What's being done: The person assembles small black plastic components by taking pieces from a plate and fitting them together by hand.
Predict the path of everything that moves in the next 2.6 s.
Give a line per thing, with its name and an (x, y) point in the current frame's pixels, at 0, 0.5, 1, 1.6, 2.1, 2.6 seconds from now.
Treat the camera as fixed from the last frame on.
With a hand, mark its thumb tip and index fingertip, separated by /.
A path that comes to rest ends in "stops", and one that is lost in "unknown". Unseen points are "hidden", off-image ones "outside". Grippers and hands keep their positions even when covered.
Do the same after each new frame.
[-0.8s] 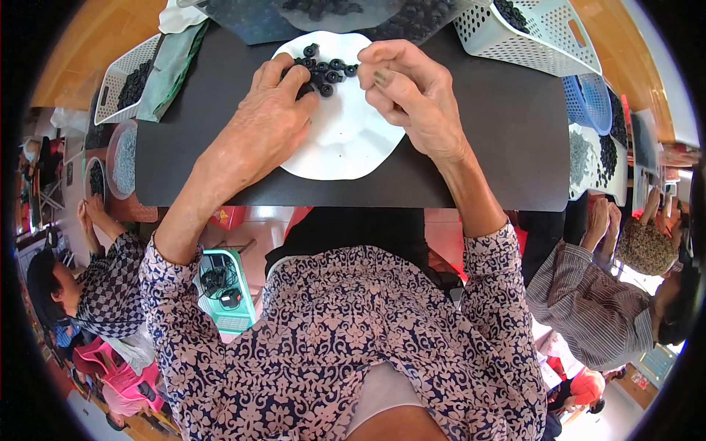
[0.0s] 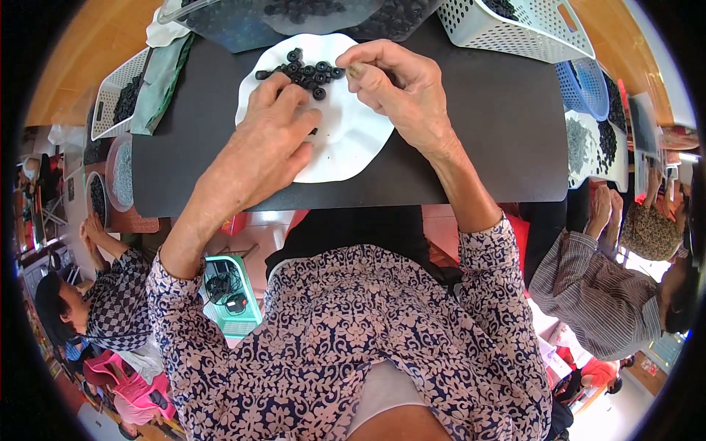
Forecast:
handful of black plastic parts: (392, 78) (385, 81) (370, 94) (366, 103) (388, 94) (386, 73)
small black plastic ring: (313, 130) (308, 119) (294, 137) (294, 137) (294, 137) hidden
left hand: (299, 136)/(311, 118) (297, 129)/(303, 104) (314, 91)/(326, 91) (353, 61)/(368, 57) (297, 108)/(308, 84) (301, 135)/(316, 116)
right hand: (353, 76)/(341, 68) (343, 80)/(337, 77) (328, 111)/(321, 80) (329, 108)/(329, 84) (363, 68)/(358, 61) (356, 77)/(349, 67)

